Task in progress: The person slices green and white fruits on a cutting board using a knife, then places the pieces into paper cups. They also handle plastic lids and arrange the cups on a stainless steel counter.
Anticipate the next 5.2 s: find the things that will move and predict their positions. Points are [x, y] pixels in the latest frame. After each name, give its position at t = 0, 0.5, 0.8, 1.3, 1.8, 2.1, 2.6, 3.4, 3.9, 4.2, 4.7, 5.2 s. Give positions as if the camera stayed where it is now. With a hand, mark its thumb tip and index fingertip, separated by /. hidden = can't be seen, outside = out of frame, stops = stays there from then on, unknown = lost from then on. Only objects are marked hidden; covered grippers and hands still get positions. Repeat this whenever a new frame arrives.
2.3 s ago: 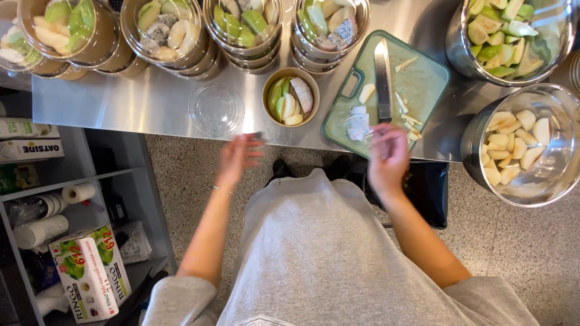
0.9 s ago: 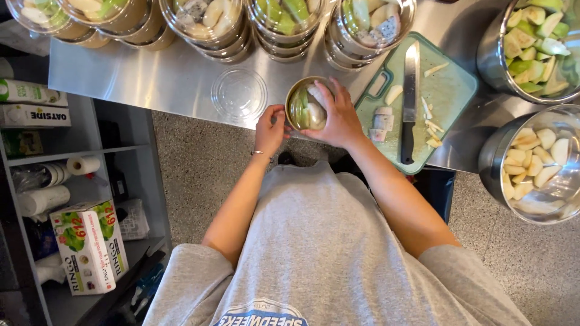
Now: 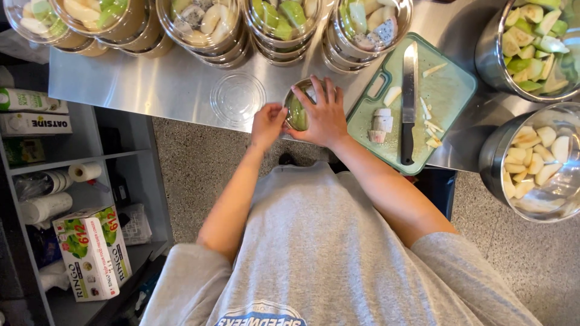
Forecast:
paper cup filled with fruit: [307, 106] [305, 105] [307, 103] [315, 105] [307, 117] [253, 143] outside outside outside stops
clear plastic lid: [307, 103] [304, 103] [307, 101] [315, 104] [307, 115] [255, 141] outside outside outside stops
left hand: [286, 110]/[284, 107] [285, 122]/[284, 117] [284, 112]/[283, 108] [320, 130]/[302, 88] [295, 127]/[272, 111] [229, 156]/[209, 142] outside outside outside [217, 146]/[209, 146] [257, 152]/[262, 142] [285, 125]/[293, 136]
right hand: [287, 135]/[293, 89] [289, 130]/[296, 85] [291, 129]/[301, 82] [342, 112]/[341, 101] [332, 124]/[328, 115] [283, 146]/[277, 137] [156, 133]/[151, 132] [118, 114]/[115, 114] [188, 139]/[191, 137] [275, 163]/[279, 164] [315, 176]/[318, 169] [469, 185]/[463, 180]

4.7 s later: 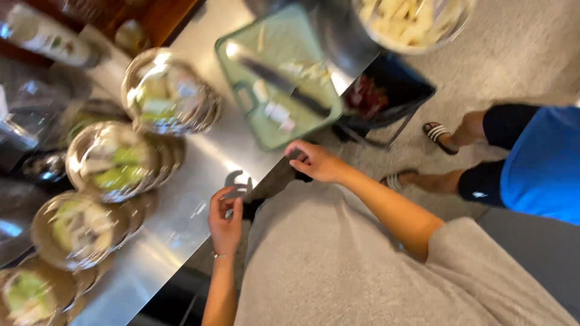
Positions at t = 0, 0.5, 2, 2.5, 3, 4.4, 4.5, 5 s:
clear plastic lid: [186, 214] [186, 214] [186, 214] [186, 214] [186, 214] [186, 214] [186, 214] [203, 228]
brown paper cup: hidden hidden outside outside outside [233, 211] [221, 202] [230, 172]
brown paper cup: hidden hidden hidden hidden outside [236, 211] [224, 203] [232, 173]
left hand: [240, 199]/[234, 189] [232, 161]/[248, 158] [288, 97]/[294, 96] [285, 101]/[290, 97] [273, 121]/[274, 119] [235, 231]/[226, 232] [226, 227]/[215, 233] [233, 216]/[191, 216]
right hand: [296, 161]/[293, 154] [399, 20]/[391, 21] outside unknown

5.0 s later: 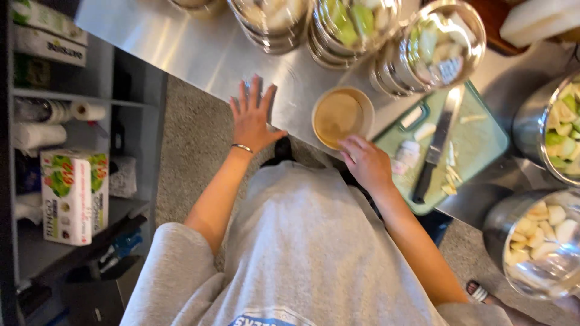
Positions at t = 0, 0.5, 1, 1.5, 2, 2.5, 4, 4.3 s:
clear plastic lid: [256, 101] [230, 100] outside outside stops
brown paper cup: [343, 118] [340, 111] [339, 113] [336, 106] [333, 112] [366, 114] [349, 108] [349, 108]
brown paper cup: [343, 120] [337, 113] [336, 115] [325, 105] [316, 115] [300, 88] [291, 85] [291, 85]
black-handled kitchen knife: [439, 143] [439, 143] [439, 143] [439, 143] [439, 143] [439, 143] [423, 189] [420, 188]
white dragon fruit pieces: [406, 158] [406, 158] [406, 158] [406, 158] [406, 158] [406, 158] [451, 168] [451, 170]
left hand: [281, 130]/[269, 84] [229, 102]/[232, 85] [275, 35]/outside [301, 142]/[288, 79] [315, 150]/[313, 86] [290, 122]/[267, 72] [406, 175]/[423, 138] [408, 175]/[423, 139]
right hand: [342, 148]/[341, 139] [340, 147]/[339, 139] [339, 146]/[338, 138] [333, 141]/[332, 136] [335, 146]/[336, 143] [365, 150]/[367, 143] [419, 227]/[426, 212] [413, 227]/[425, 209]

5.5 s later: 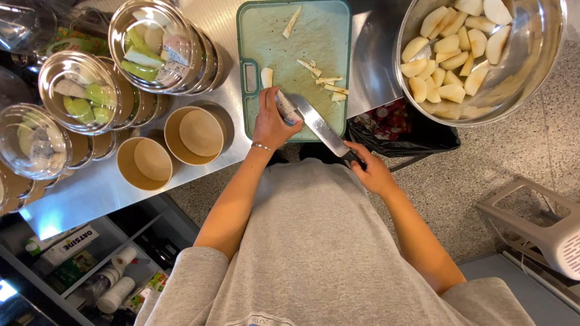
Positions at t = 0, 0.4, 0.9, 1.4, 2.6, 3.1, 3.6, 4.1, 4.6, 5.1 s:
black-handled kitchen knife: [324, 131] [316, 132] [318, 131] [332, 140] [307, 143] [246, 136] [252, 118] [280, 128] [305, 82] [291, 81]
white dragon fruit pieces: [287, 108] [286, 110] [288, 108] [294, 111] [265, 118] [194, 133] [192, 135] [190, 136] stops
left hand: [300, 123]/[275, 87] [302, 125]/[276, 86] [291, 125]/[282, 87] [304, 121]/[287, 87] [278, 132]/[254, 98] [204, 139]/[180, 112] [210, 152]/[201, 126] [211, 161]/[207, 123] [300, 134]/[295, 120] [310, 120]/[303, 107]
right hand: [349, 163]/[343, 140] [337, 166]/[334, 143] [341, 168]/[338, 144] [354, 174]/[352, 150] [337, 176]/[326, 151] [265, 148]/[245, 133] [267, 135]/[252, 114] [316, 159]/[305, 132] [320, 124]/[332, 98] outside

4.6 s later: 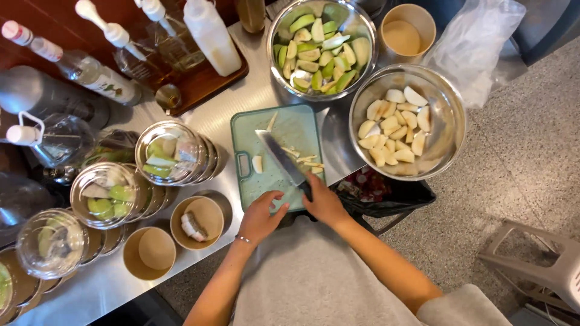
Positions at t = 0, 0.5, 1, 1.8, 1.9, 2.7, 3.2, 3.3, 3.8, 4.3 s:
brown paper cup: [197, 222] [197, 222] [197, 222] [195, 228] [190, 231] [177, 218] [177, 218] [177, 218] [177, 218] [158, 239]
pale guava wedge: [333, 42] [333, 42] [333, 42] [333, 42] [333, 42] [313, 45] [298, 47] [300, 45] [272, 51] [160, 233]
left hand: [286, 207]/[280, 196] [292, 194]/[285, 185] [257, 221]/[254, 219] [225, 236]/[211, 234] [224, 237]/[211, 233] [225, 240]/[224, 233] [217, 205]/[219, 196] [218, 200]/[221, 192] [213, 227]/[214, 221] [191, 235]/[187, 232]
right hand: [302, 195]/[307, 173] [346, 56]/[348, 44] [344, 41]/[341, 32] [198, 212]/[198, 202] [204, 211]/[205, 201] [226, 182]/[227, 181] [304, 53]/[303, 36] [306, 55]/[305, 38] [283, 60]/[291, 51] [206, 213]/[196, 210]

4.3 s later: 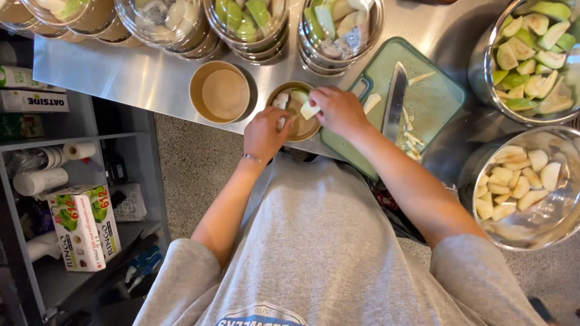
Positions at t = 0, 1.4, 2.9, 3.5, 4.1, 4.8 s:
brown paper cup: [295, 110] [413, 104] [413, 104] [315, 113] [323, 107] [323, 107]
pale guava wedge: [310, 110] [345, 94] [345, 94] [345, 94] [345, 94] [351, 84]
green guava wedge: hidden hidden [475, 84] [314, 105] [331, 112] [331, 112]
left hand: [289, 122]/[287, 116] [332, 128]/[334, 120] [303, 115]/[304, 112] [308, 125]/[305, 122] [314, 123]/[314, 118] [324, 89]/[322, 78]
right hand: [317, 116]/[315, 105] [447, 104]/[450, 103] [481, 100]/[485, 93] [329, 110]/[324, 109] [426, 88]/[420, 92] [494, 122]/[495, 121]

